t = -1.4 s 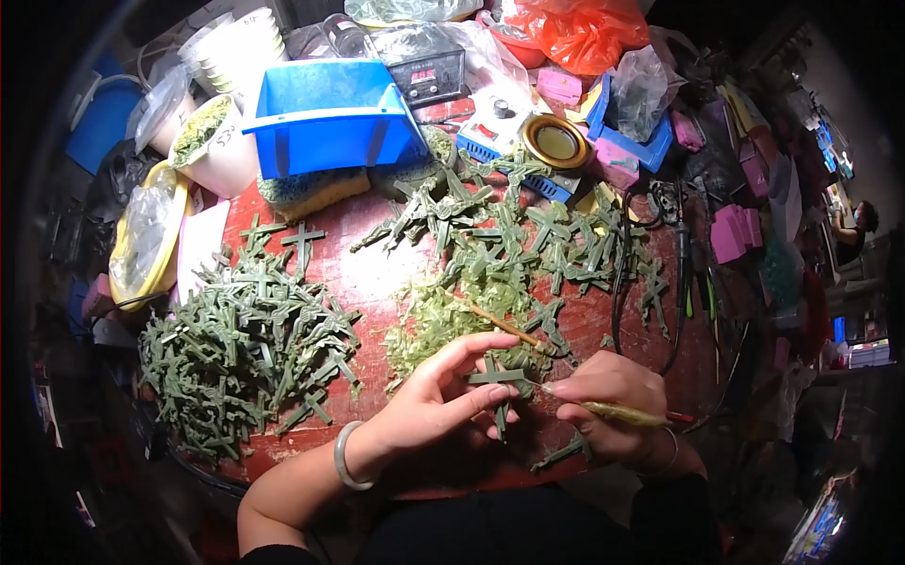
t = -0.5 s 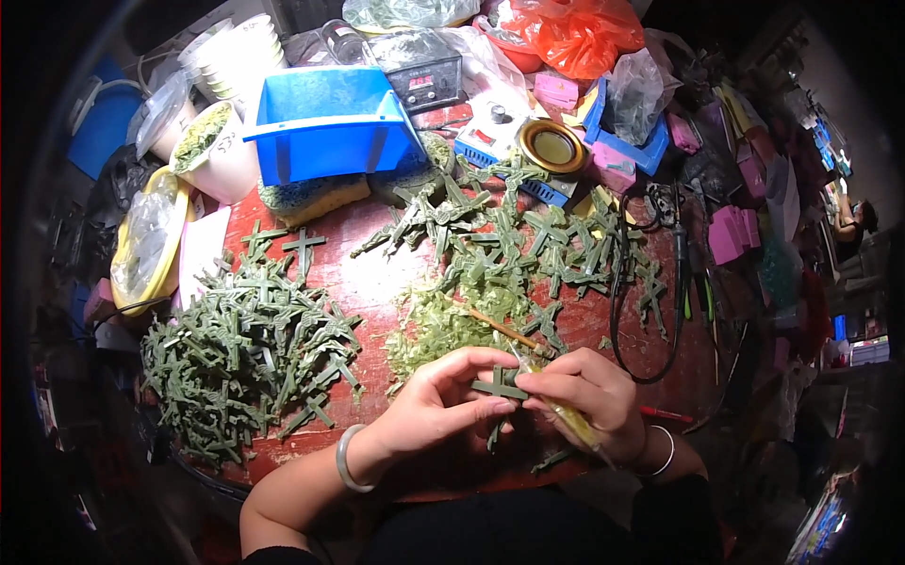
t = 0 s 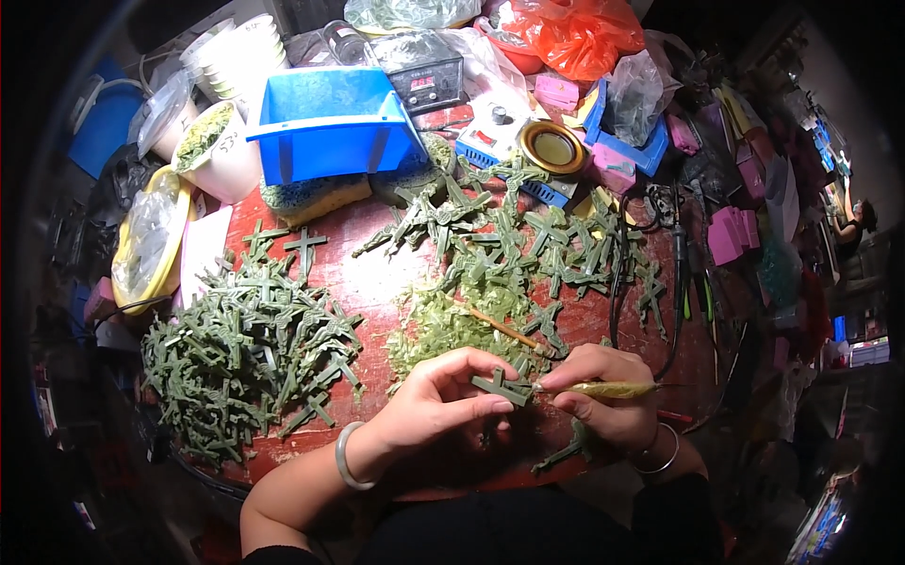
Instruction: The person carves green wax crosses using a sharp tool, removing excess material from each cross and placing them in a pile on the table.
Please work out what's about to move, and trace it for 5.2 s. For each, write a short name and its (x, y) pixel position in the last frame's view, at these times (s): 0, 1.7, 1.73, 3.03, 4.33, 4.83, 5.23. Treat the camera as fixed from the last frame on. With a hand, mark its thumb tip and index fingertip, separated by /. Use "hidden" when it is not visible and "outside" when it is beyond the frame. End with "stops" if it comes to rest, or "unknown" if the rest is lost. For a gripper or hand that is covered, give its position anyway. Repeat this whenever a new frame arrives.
green wax cross: (496, 393) (500, 388) (500, 388) (496, 379) (479, 352) stops
yellow-handled carving knife: (602, 390) (577, 396) (580, 396) (698, 276) (635, 363) stops
black corded soldering iron: (680, 267) (680, 267) (680, 267) (679, 258) (559, 348) stops
left hand: (499, 402)/(510, 374) (500, 400)/(514, 370) (501, 400)/(517, 368) (496, 393)/(516, 353) (467, 364)/(489, 316) stops
right hand: (553, 405)/(551, 382) (542, 392)/(539, 374) (543, 389)/(540, 373) (685, 250)/(692, 243) (576, 364)/(606, 331) stops

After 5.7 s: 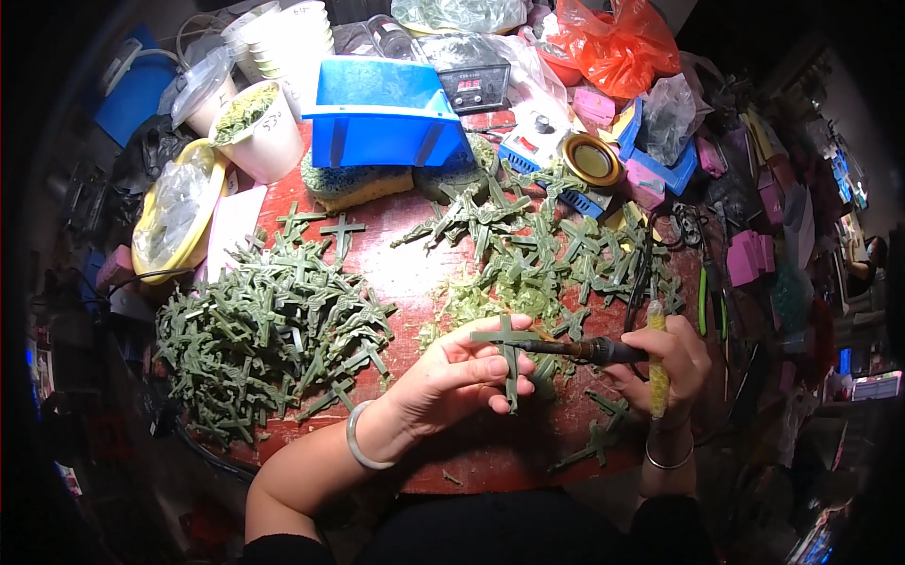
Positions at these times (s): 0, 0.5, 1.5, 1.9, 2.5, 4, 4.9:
green wax cross: (509, 350) (510, 354) (478, 371) (479, 365) (478, 365) (451, 364) (452, 363)
green wax cross: (549, 371) (549, 371) (549, 371) (549, 371) (523, 357) (498, 330) (497, 328)
yellow-handled carving knife: (658, 370) (652, 372) (664, 301) (661, 329) (595, 407) (640, 375) (635, 376)
black corded soldering iron: (594, 350) (588, 354) (649, 271) (628, 306) (535, 424) (573, 348) (573, 349)
left hand: (498, 361)/(521, 319) (503, 366)/(524, 322) (519, 373)/(526, 378) (517, 365)/(535, 358) (523, 377)/(536, 353) (506, 357)/(485, 361) (506, 357)/(481, 365)
right hand: (601, 366)/(631, 336) (600, 368)/(630, 338) (634, 282)/(657, 270) (619, 319)/(638, 308) (560, 414)/(558, 392) (586, 366)/(618, 345) (586, 364)/(614, 345)

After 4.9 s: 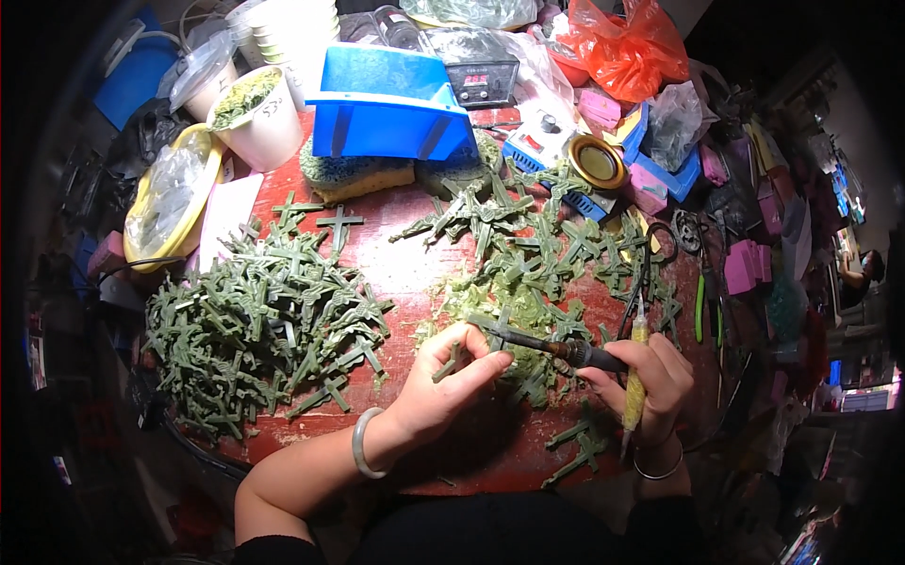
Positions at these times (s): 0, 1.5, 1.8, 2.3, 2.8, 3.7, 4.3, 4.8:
green wax cross: (450, 363) (475, 374) (477, 385) (477, 385) (478, 387) (481, 390) (481, 390) (489, 392)
green wax cross: (498, 329) (527, 353) (533, 377) stops
yellow-handled carving knife: (635, 381) (639, 387) (631, 378) (637, 395) (636, 380) (648, 367) (637, 375) (644, 370)
black corded soldering iron: (575, 353) (710, 294) stops
left hand: (505, 358)/(480, 366) (520, 385)/(523, 324) (521, 395)/(541, 344) (526, 397)/(554, 350) (522, 398)/(549, 349) (523, 399)/(551, 346) (524, 401)/(553, 349) (530, 404)/(551, 344)
right hand: (586, 368)/(615, 350) (614, 367)/(605, 346) (588, 375)/(590, 349) (592, 388)/(591, 369) (591, 382)/(592, 358) (618, 367)/(608, 345) (592, 383)/(592, 359) (609, 370)/(605, 345)

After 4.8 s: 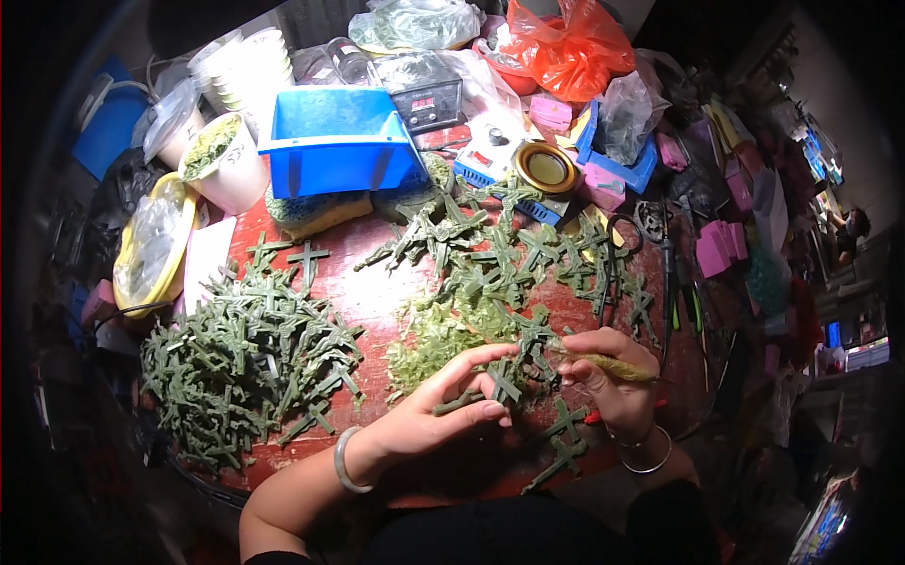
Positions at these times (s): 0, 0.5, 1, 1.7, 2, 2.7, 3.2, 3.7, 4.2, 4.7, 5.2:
green wax cross: (503, 383) (508, 393) (512, 401) (499, 385) (494, 378) (498, 392) (496, 392) (492, 390) (495, 395) stops
yellow-handled carving knife: (611, 366) (608, 374) (607, 370) (572, 402) (567, 390) (582, 407) (574, 417) (572, 416) (570, 426) (568, 421) (579, 419)
left hand: (500, 411)/(516, 350) (498, 417)/(523, 370) (501, 421)/(527, 377) (494, 401)/(501, 369) (490, 399)/(501, 352) (495, 410)/(512, 361) (491, 409)/(508, 374) (493, 405)/(509, 375) (494, 408)/(511, 378) (498, 406)/(512, 374) (499, 408)/(518, 373)
right hand: (573, 369)/(568, 345) (564, 389)/(559, 365) (568, 384)/(560, 366) (541, 394)/(533, 378) (538, 389)/(533, 362) (539, 403)/(534, 379) (539, 418)/(528, 389) (544, 424)/(529, 397) (533, 429)/(525, 399) (539, 434)/(519, 409) (529, 420)/(526, 395)

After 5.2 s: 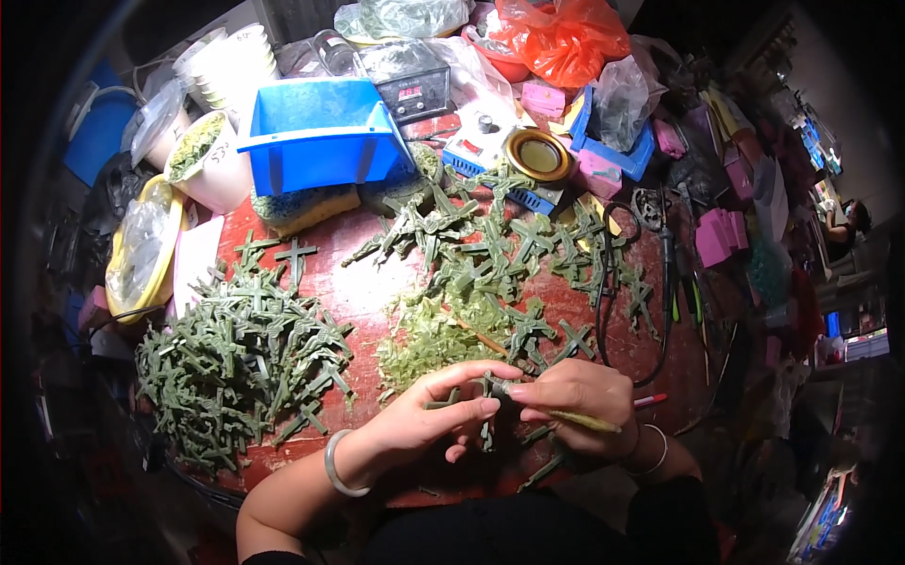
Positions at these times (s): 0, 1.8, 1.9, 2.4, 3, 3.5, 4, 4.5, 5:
yellow-handled carving knife: (574, 417) (572, 420) (572, 420) (572, 416) (582, 418) (584, 425) (597, 406) (580, 422) (584, 424)
left hand: (493, 405)/(512, 369) (481, 391)/(499, 361) (481, 391)/(498, 361) (482, 390)/(498, 358) (480, 391)/(500, 360) (482, 396)/(500, 365) (486, 395)/(507, 357) (493, 407)/(515, 377) (495, 410)/(517, 379)
right hand: (524, 418)/(519, 393) (523, 417)/(518, 395) (524, 415)/(519, 392) (529, 406)/(524, 381) (532, 412)/(529, 386) (533, 411)/(530, 385) (549, 408)/(553, 375) (532, 421)/(532, 390) (535, 425)/(534, 393)

